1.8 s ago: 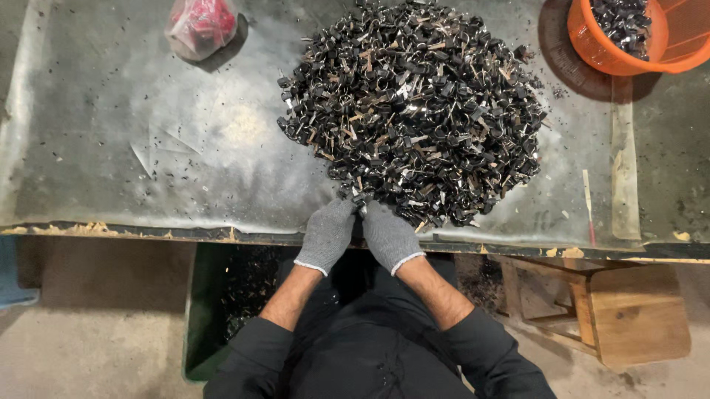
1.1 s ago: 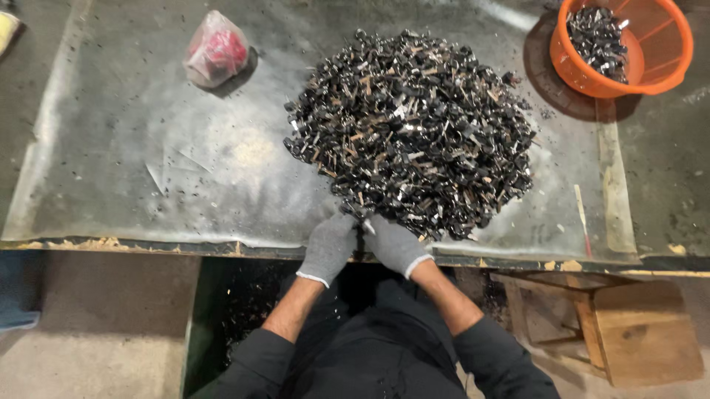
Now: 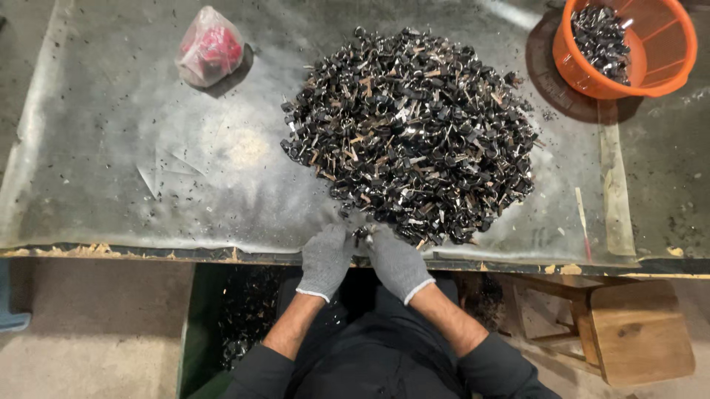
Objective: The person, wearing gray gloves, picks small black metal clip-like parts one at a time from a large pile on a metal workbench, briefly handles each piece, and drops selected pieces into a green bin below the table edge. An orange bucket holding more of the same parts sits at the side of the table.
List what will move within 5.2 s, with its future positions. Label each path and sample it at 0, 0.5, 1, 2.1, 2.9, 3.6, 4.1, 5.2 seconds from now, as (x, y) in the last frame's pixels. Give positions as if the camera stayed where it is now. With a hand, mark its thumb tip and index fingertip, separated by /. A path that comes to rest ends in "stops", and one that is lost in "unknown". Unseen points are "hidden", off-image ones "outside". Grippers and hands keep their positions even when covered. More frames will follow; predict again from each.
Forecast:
small silver metal tool: (369, 238) (367, 234) (372, 232) (373, 226) (373, 222) (377, 226) (370, 236) (363, 232)
left hand: (350, 241)/(346, 235) (354, 239)/(349, 242) (361, 256)/(350, 253) (355, 235)/(355, 213) (352, 230)/(344, 221) (347, 240)/(348, 211) (348, 237)/(350, 225) (349, 238)/(351, 228)
right hand: (368, 244)/(373, 235) (370, 240)/(379, 233) (372, 241)/(380, 238) (364, 234)/(376, 227) (365, 229)/(380, 226) (374, 235)/(386, 229) (375, 245)/(372, 237) (367, 239)/(373, 227)

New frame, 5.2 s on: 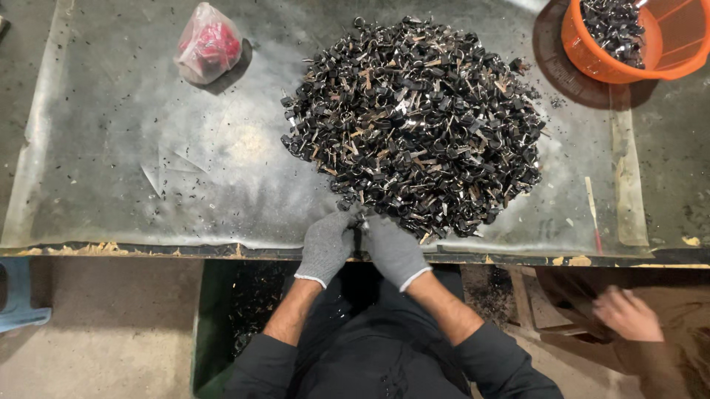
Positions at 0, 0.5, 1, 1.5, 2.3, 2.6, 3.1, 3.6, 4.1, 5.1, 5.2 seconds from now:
small silver metal tool: (365, 226) (358, 230) (370, 233) (363, 234) (365, 231) (382, 238) (382, 247) (381, 224) (369, 231) stops
left hand: (350, 232)/(352, 223) (345, 233)/(356, 215) (354, 238)/(345, 232) (353, 238)/(349, 237) (354, 212)/(343, 197) (360, 231)/(360, 216) (362, 265)/(371, 249) (352, 236)/(345, 218) (351, 233)/(353, 224) (356, 241)/(356, 221) (356, 236)/(356, 220)
right hand: (369, 233)/(375, 222) (360, 234)/(368, 232) (364, 241)/(369, 219) (360, 249)/(366, 242) (363, 239)/(371, 226) (373, 245)/(382, 225) (371, 262)/(368, 236) (372, 237)/(385, 223) (362, 241)/(369, 228) (370, 230)/(373, 226) (369, 238)/(374, 230)

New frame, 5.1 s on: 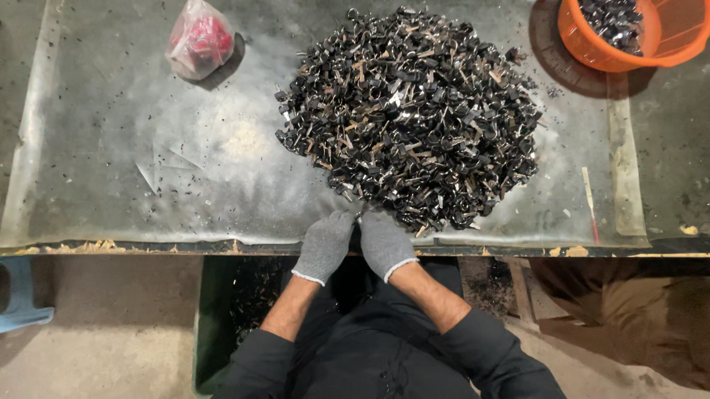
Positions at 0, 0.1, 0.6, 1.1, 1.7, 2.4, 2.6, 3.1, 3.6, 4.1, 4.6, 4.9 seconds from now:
left hand: (352, 235)/(352, 215) (352, 230)/(351, 213) (343, 225)/(348, 202) (344, 226)/(344, 214) (345, 234)/(341, 233) (347, 234)/(340, 234) (353, 246)/(343, 234) (345, 223)/(343, 210) (343, 224)/(344, 217) stops
right hand: (366, 223)/(369, 219) (365, 232)/(370, 224) (363, 232)/(368, 222) (356, 228)/(364, 218) (356, 233)/(362, 221) (360, 231)/(367, 214) (361, 227)/(368, 220) (366, 234)/(369, 225) (354, 231)/(363, 222) (365, 225)/(376, 220) (363, 222)/(367, 215) (361, 225)/(361, 206)

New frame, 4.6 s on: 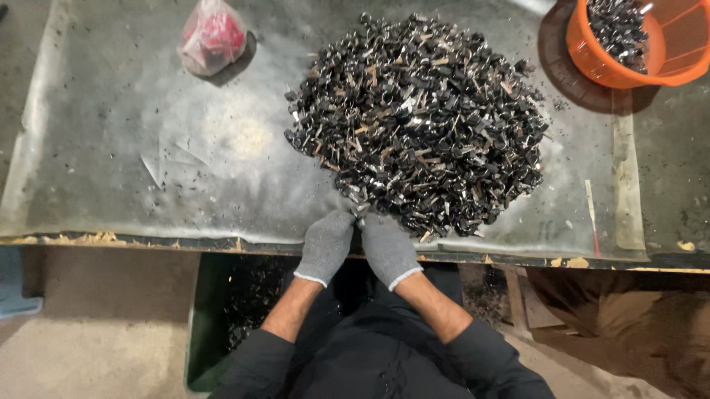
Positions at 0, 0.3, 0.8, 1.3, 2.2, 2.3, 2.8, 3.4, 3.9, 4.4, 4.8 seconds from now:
left hand: (347, 225)/(350, 222) (350, 225)/(351, 219) (351, 224)/(350, 205) (351, 225)/(342, 200) (351, 232)/(346, 231) (352, 235)/(347, 235) (342, 238)/(337, 237) (359, 205)/(350, 198) (348, 232)/(349, 223) stops
right hand: (369, 226)/(374, 219) (367, 228)/(368, 209) (362, 241)/(367, 223) (372, 224)/(380, 221) (372, 240)/(373, 232) (373, 236)/(376, 228) (362, 239)/(373, 236) (370, 239)/(374, 221) (360, 240)/(368, 228) (366, 236)/(367, 227) (362, 232)/(368, 221)

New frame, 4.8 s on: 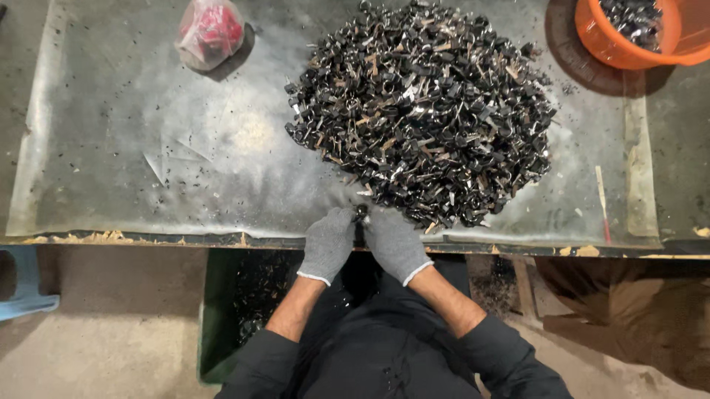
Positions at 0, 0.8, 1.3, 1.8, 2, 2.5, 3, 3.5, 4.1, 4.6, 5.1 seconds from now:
small silver metal tool: (366, 219) (360, 220) (362, 226) (364, 222) (368, 229) (365, 231) (378, 214) (366, 220) (361, 250) (371, 223) (362, 220)
left hand: (349, 225)/(351, 217) (349, 226)/(355, 206) (349, 223)/(354, 206) (349, 226)/(349, 216) (351, 226)/(346, 225) (353, 233)/(351, 229) (357, 232)/(351, 233) (352, 231)/(351, 229) (360, 217)/(363, 205) (354, 224)/(352, 214) (354, 221)/(356, 215)
right hand: (365, 225)/(371, 213) (367, 224)/(363, 198) (366, 233)/(363, 205) (363, 227)/(370, 212) (368, 236)/(373, 212) (371, 234)/(372, 230) (370, 225)/(384, 220) (369, 228)/(376, 224) (368, 254)/(371, 224) (365, 232)/(372, 224) (370, 229)/(373, 225)

